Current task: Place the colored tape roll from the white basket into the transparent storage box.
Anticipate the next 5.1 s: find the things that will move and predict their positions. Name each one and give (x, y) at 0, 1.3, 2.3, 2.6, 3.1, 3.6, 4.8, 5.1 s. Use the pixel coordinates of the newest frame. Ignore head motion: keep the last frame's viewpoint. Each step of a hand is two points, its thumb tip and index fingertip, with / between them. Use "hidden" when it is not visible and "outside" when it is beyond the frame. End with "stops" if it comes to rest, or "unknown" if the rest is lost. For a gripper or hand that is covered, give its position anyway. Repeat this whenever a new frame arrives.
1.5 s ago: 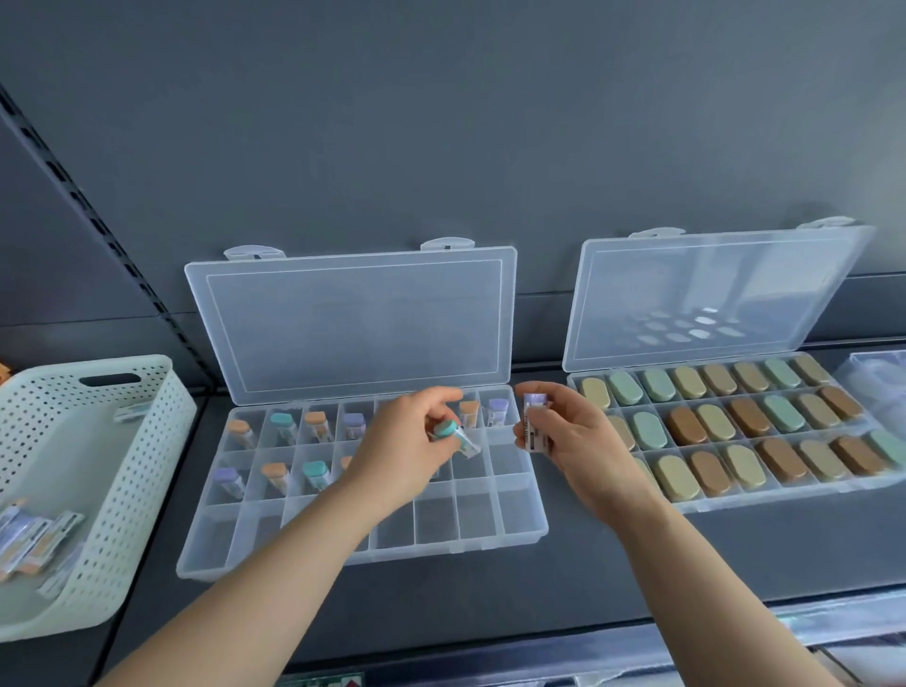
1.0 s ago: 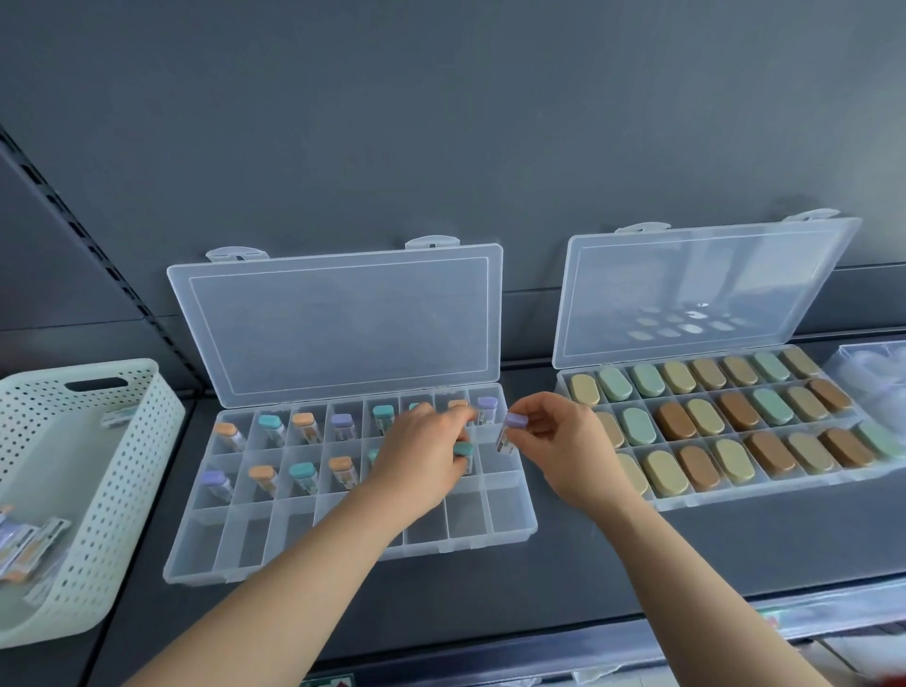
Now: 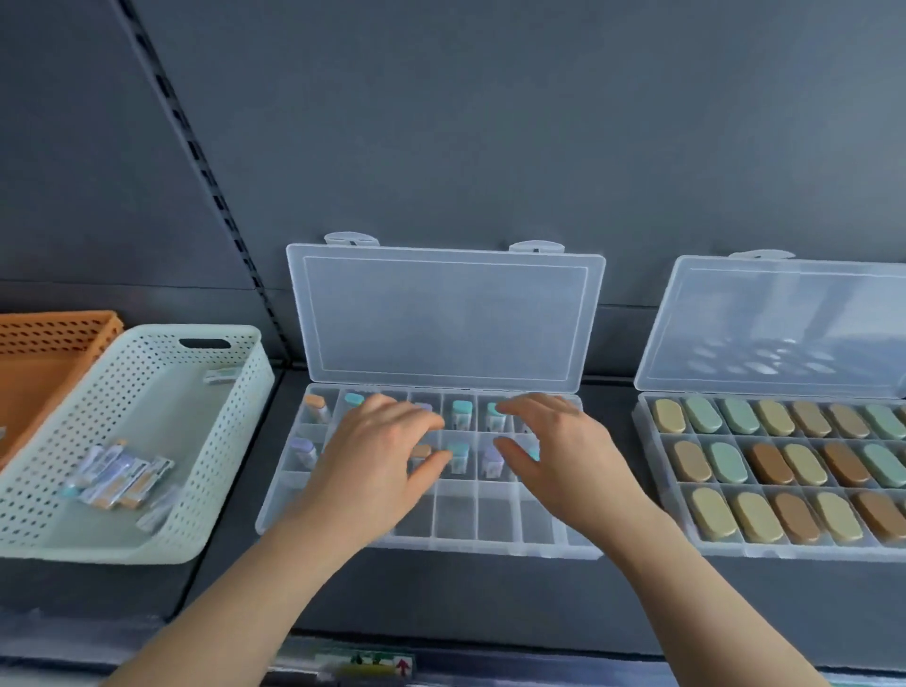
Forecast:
small tube with orange cap: (144, 483) outside hidden hidden hidden hidden (226, 463) (250, 458)
small tube with orange cap: hidden (23, 453) (82, 470) (95, 468) (126, 414) (273, 479) (291, 505) (291, 505)
small tube with orange cap: hidden (112, 481) (117, 462) (126, 465) (165, 409) (333, 437) (321, 505) (324, 505)
small tube with purple cap: hidden (175, 487) (187, 450) (194, 455) (260, 414) (411, 446) (380, 486) (431, 448)
left hand: (450, 453)/(442, 428) outside (91, 473)/(130, 430) (87, 487)/(120, 439) (121, 408)/(117, 399) (271, 460)/(274, 461) (255, 454)/(266, 449) (270, 431)/(298, 428)
right hand: (495, 435)/(491, 405) (150, 477)/(158, 475) (133, 449)/(153, 453) (143, 452)/(161, 458) (180, 413)/(168, 412) (342, 443)/(343, 412) (320, 493)/(339, 471) (399, 448)/(386, 469)

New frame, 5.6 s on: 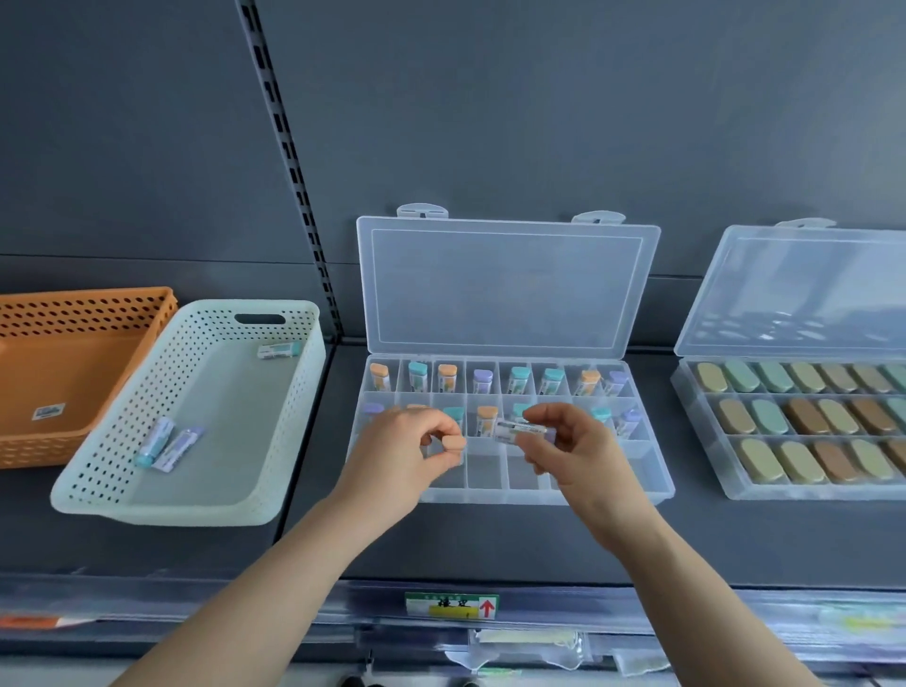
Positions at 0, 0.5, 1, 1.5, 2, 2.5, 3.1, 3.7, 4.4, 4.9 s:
small tube with orange cap: (446, 443) (451, 463) (451, 465) (451, 467) (429, 463) stops
small tube with purple cap: (521, 431) (514, 442) (490, 468) (480, 468) (470, 468) stops
small tube with teal cap: (279, 350) (279, 350) (279, 350) (279, 350) (279, 350) (279, 350) (297, 373) (129, 376) (42, 437) (40, 440)
small tube with purple cap: (176, 449) (176, 449) (176, 449) (176, 449) (176, 449) (176, 449) (176, 449) (176, 449) (165, 458) (155, 462)
small tube with purple cap: (297, 370) (297, 370) (297, 370) (297, 370) (297, 370) (297, 370) (297, 370) (240, 433) (192, 433) (181, 431)
left hand: (462, 453)/(462, 449) (462, 458)/(461, 451) (420, 447)/(419, 429) (419, 448)/(421, 444) (369, 422)/(375, 398) (271, 362)/(281, 338) (304, 396)/(316, 365) (134, 386)/(161, 351) (83, 468)/(70, 430) (78, 469)/(70, 424)
right hand: (522, 431)/(523, 416) (519, 438)/(506, 437) (491, 450)/(483, 449) (443, 451)/(452, 450) (421, 431)/(422, 406) (308, 370)/(309, 374) (300, 365)/(297, 363) (222, 429)/(214, 410) (146, 477)/(169, 434) (114, 468)/(146, 428)

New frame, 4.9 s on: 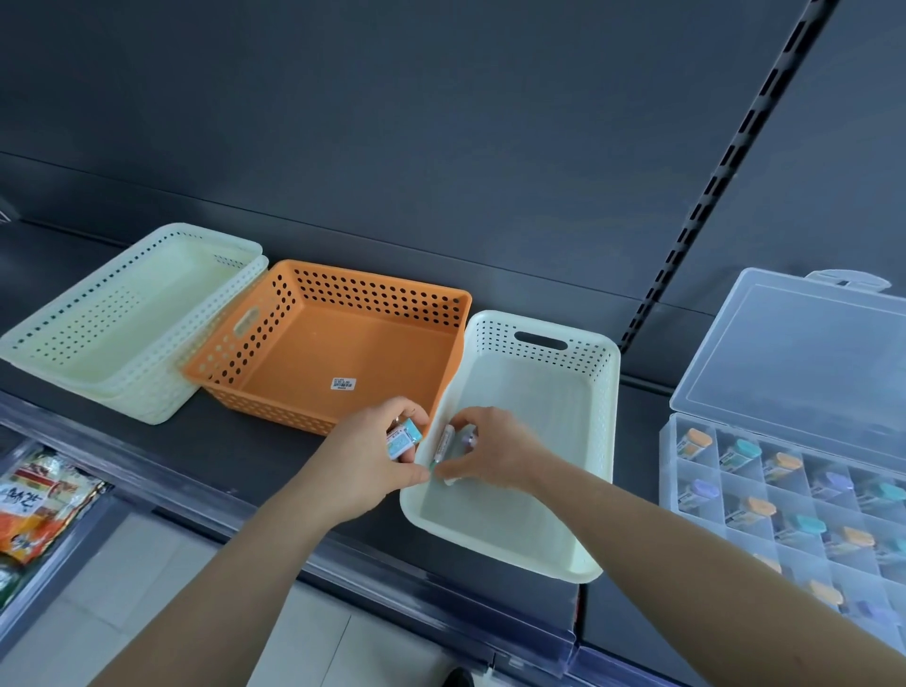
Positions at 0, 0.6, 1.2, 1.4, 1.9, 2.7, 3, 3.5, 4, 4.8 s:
small tube with teal cap: (443, 443) (450, 440) (549, 413) (630, 425) outside outside outside stops
small tube with teal cap: (403, 438) (401, 443) (504, 414) (584, 418) outside outside outside outside outside outside
small tube with purple cap: (454, 469) (456, 469) (566, 472) (733, 465) outside outside outside outside stops
small tube with purple cap: (466, 438) (468, 437) (599, 427) (772, 446) outside outside outside outside outside outside
left hand: (430, 475)/(432, 430) (431, 474)/(429, 430) (542, 425)/(532, 426) (612, 436)/(613, 426) outside outside outside outside outside outside
right hand: (432, 470)/(445, 430) (435, 464)/(456, 431) (538, 445)/(548, 401) (734, 433)/(704, 434) outside outside outside outside outside outside

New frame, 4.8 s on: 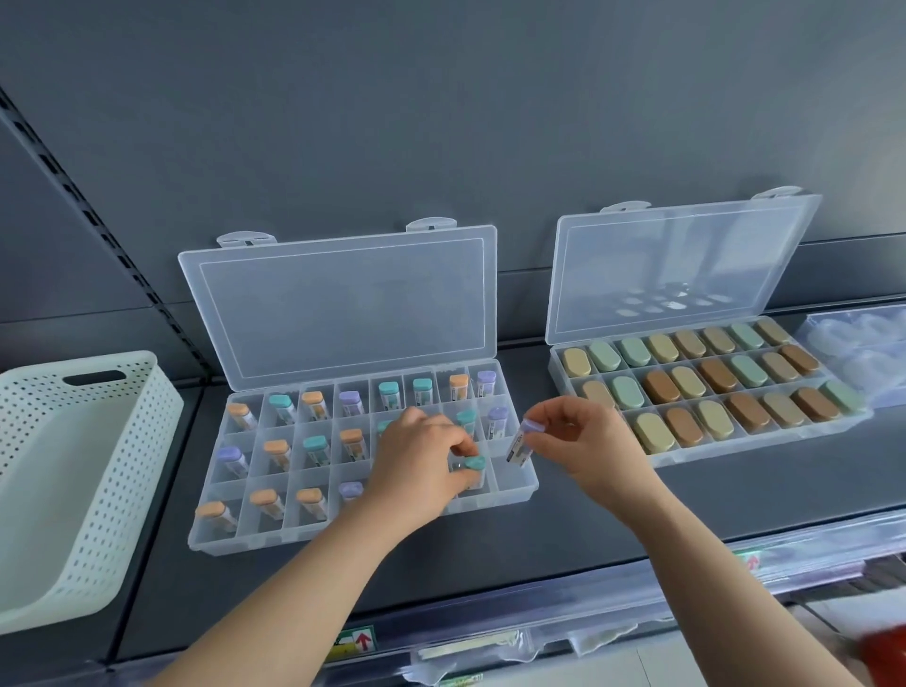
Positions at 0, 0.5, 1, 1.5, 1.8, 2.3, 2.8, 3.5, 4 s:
small tube with purple cap: (524, 442) (511, 468) (509, 464) (509, 464) (509, 464) (509, 464) (509, 464) hidden hidden
white perforated plastic basket: (54, 486) (54, 486) (54, 486) (54, 486) (54, 486) (54, 486) (41, 495) outside outside
left hand: (485, 460)/(478, 442) (477, 467)/(470, 436) (411, 478)/(409, 442) (400, 473)/(399, 454) (378, 470)/(372, 439) outside outside outside outside
right hand: (526, 434)/(526, 427) (506, 455)/(499, 446) (478, 463)/(472, 438) (464, 465)/(455, 453) (428, 454)/(423, 418) (83, 503)/(140, 473) (114, 506)/(102, 529) outside outside

